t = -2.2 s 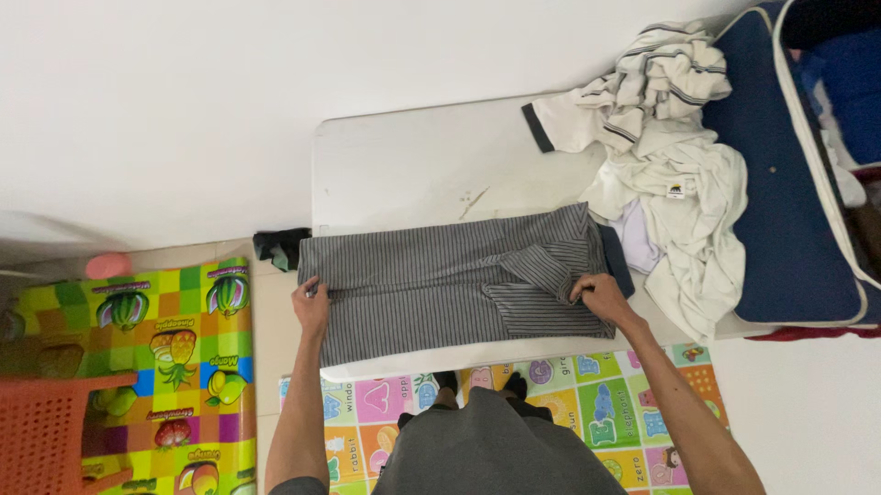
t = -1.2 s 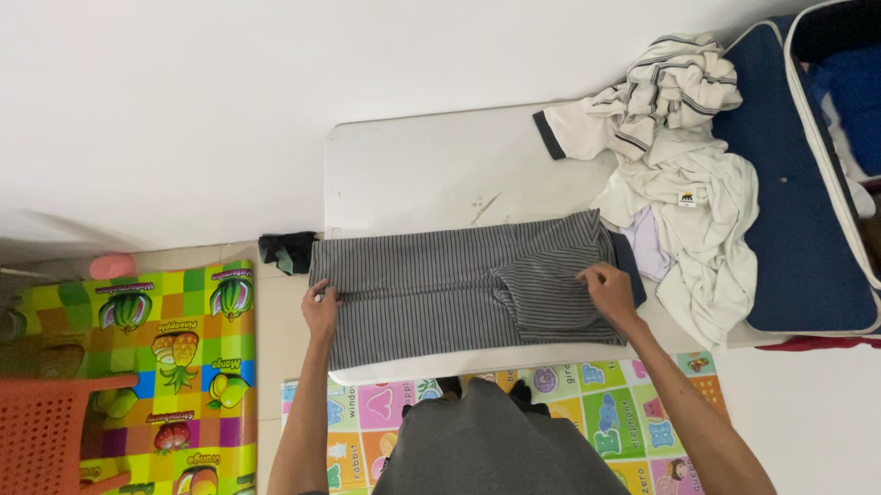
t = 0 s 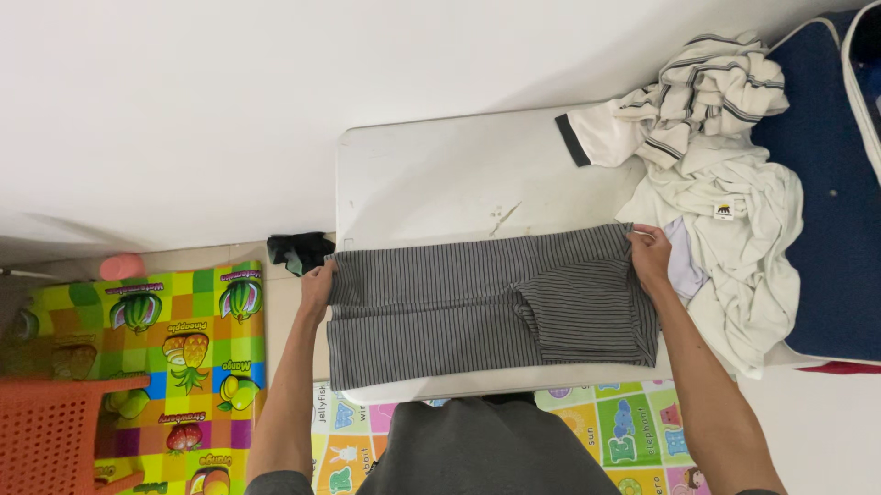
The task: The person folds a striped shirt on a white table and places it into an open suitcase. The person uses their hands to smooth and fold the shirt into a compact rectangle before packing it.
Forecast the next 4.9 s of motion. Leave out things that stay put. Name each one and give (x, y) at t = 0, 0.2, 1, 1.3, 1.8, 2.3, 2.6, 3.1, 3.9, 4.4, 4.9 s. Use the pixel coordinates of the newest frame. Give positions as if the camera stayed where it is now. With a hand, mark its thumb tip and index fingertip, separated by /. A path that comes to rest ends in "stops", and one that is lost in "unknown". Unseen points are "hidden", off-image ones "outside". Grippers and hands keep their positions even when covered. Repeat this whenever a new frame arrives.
left hand: (334, 264)/(335, 270) (336, 268)/(329, 245) (336, 292)/(342, 244) (330, 286)/(332, 241) (437, 275)/(432, 245) (447, 284)/(433, 254) (403, 278)/(387, 248) (405, 283)/(398, 251) (485, 309)/(475, 272) (554, 344)/(556, 322) (556, 343)/(556, 321)
right hand: (631, 230)/(634, 225) (622, 239)/(625, 216) (624, 258)/(625, 216) (626, 264)/(627, 231) (525, 267)/(525, 245) (574, 250)/(581, 224) (598, 245)/(621, 218) (575, 249)/(589, 225) (603, 287)/(600, 271) (634, 345)/(621, 323) (625, 321)/(620, 317)

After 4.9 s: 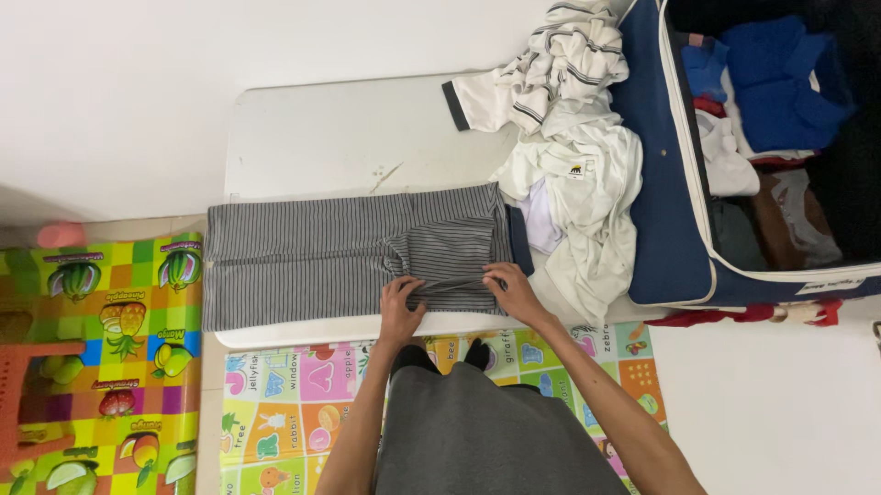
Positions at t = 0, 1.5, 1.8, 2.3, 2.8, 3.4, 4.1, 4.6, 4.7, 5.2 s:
left hand: (422, 305)/(421, 283) (408, 292)/(411, 271) (404, 288)/(411, 271) (399, 268)/(399, 255) (402, 224)/(402, 218) (395, 238)/(399, 208) (402, 247)/(406, 217) (401, 234)/(404, 207) (396, 234)/(403, 209) (391, 234)/(392, 212)
right hand: (484, 281)/(483, 279) (488, 276)/(484, 272) (489, 279)/(487, 273) (488, 262)/(488, 253) (471, 219)/(483, 206) (478, 241)/(476, 200) (467, 220)/(469, 207) (464, 224)/(473, 190) (470, 220)/(474, 191) (479, 220)/(475, 202)

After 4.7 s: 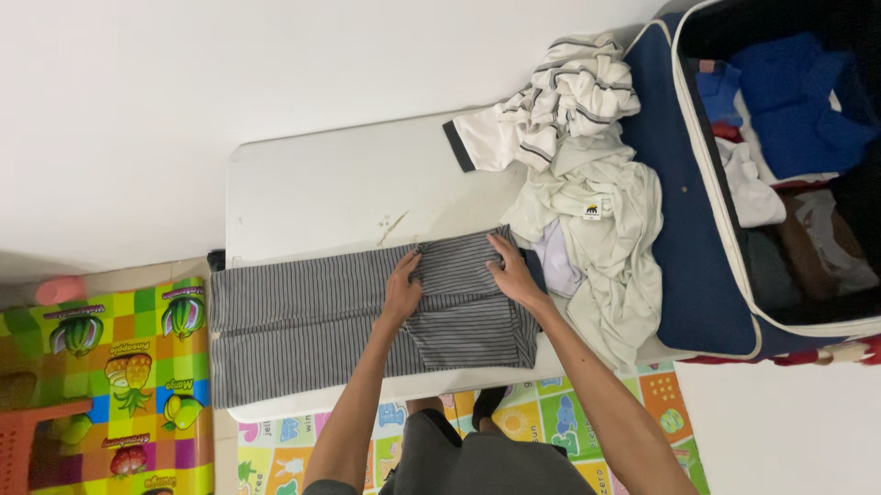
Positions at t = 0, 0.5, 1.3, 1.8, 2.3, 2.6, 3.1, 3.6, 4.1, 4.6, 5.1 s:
gray striped shirt: (374, 315) (377, 312) (376, 305) (377, 304) (375, 306) (375, 302) (392, 311) (394, 315) (402, 313) stops
left hand: (412, 281)/(417, 254) (408, 283)/(407, 260) (443, 311)/(429, 281) (443, 310)/(435, 279) (442, 311)/(433, 280) (442, 311)/(433, 280) (394, 338)/(379, 310) (307, 358)/(288, 338) (276, 355)/(263, 344) (264, 344)/(238, 348) (252, 342)/(236, 336)
right hand: (487, 262)/(489, 231) (497, 263)/(492, 244) (505, 284)/(488, 272) (451, 301)/(446, 280) (481, 307)/(478, 279) (482, 308)/(480, 280) (497, 310)/(493, 282) (500, 311)/(499, 283) (502, 306)/(506, 279) stops

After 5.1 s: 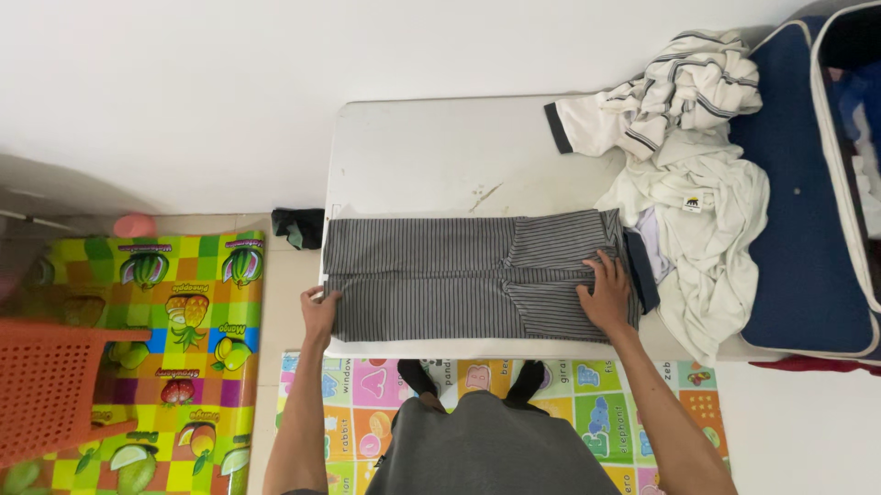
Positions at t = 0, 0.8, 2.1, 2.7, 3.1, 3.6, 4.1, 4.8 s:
gray striped shirt: (483, 278) (482, 276) (477, 271) (516, 275) (520, 273) (522, 276) (522, 271) (520, 268)
left hand: (336, 291)/(319, 284) (341, 289)/(339, 262) (387, 254)/(380, 208) (545, 289)/(551, 239) (574, 285)/(585, 242) (582, 298)/(584, 264) (450, 336)/(452, 312) (442, 327)/(444, 319)
right hand: (581, 287)/(587, 261) (595, 278)/(616, 254) (545, 286)/(556, 256) (600, 280)/(609, 249) (607, 285)/(610, 265) (608, 284)/(609, 266) (608, 310)/(619, 280) (595, 325)/(583, 311)

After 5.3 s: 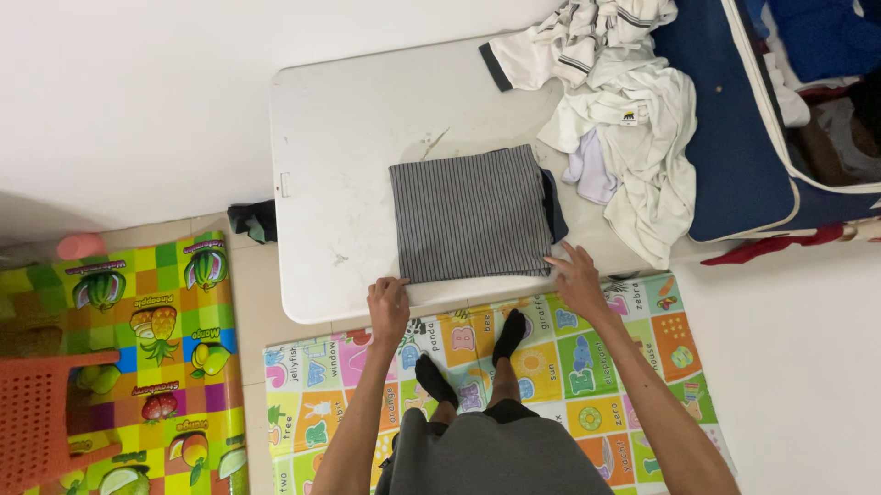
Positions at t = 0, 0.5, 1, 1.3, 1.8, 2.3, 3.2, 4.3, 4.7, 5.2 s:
gray striped shirt: (474, 216) (473, 221) (469, 220) (469, 218) (467, 224) (465, 225) (458, 198) (455, 214) stops
left hand: (403, 291)/(406, 280) (434, 270)/(427, 245) (442, 267)/(426, 236) (429, 242)/(416, 219) (427, 223)/(416, 202) (430, 227)/(403, 187) (413, 253)/(392, 236) (409, 302)/(408, 280) (410, 291)/(414, 277) (409, 287)/(411, 279)
right hand: (560, 277)/(546, 259) (534, 250)/(531, 236) (479, 250)/(482, 221) (471, 224)/(484, 198) (486, 204)/(497, 174) (471, 209)/(470, 176) (496, 207)/(486, 188) (517, 291)/(517, 268) (518, 284)/(519, 266) (524, 274)/(522, 267)

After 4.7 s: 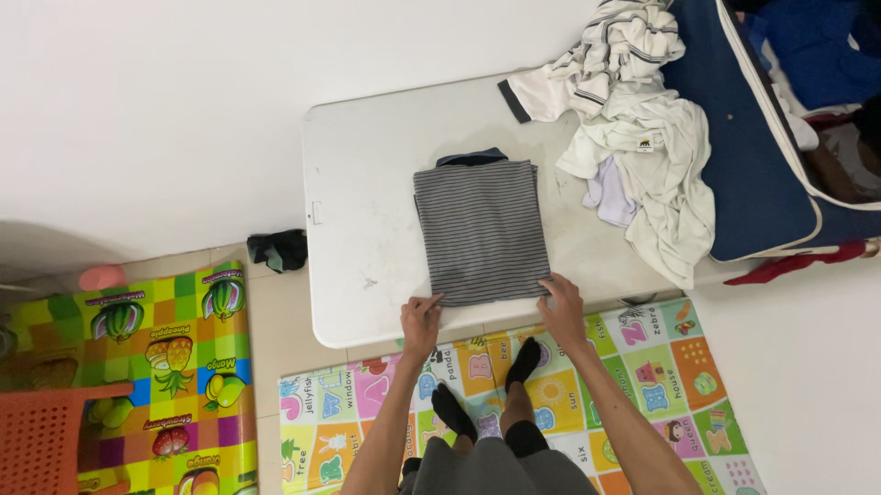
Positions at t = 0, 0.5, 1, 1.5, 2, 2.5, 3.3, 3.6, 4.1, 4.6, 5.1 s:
gray striped shirt: (480, 230) (482, 231) (489, 231) (495, 246) (498, 235) (511, 271) (506, 273) (501, 265) stops
left hand: (437, 308)/(441, 294) (436, 303)/(438, 295) (448, 313)/(446, 299) (454, 322)/(452, 311) (449, 300)/(437, 284) (454, 304)/(446, 300) (439, 267)/(435, 270) (446, 278)/(426, 263) (447, 282)/(440, 264) (451, 284)/(444, 268) (499, 272)/(483, 245)
right hand: (542, 299)/(543, 282) (548, 289)/(545, 282) (554, 281)/(548, 276) (563, 309)/(557, 286) (569, 275)/(564, 265) (575, 270)/(572, 268) (558, 233)/(553, 232) (558, 243)/(558, 224) (552, 258)/(546, 243) (554, 259)/(551, 245) (504, 268)/(505, 238)

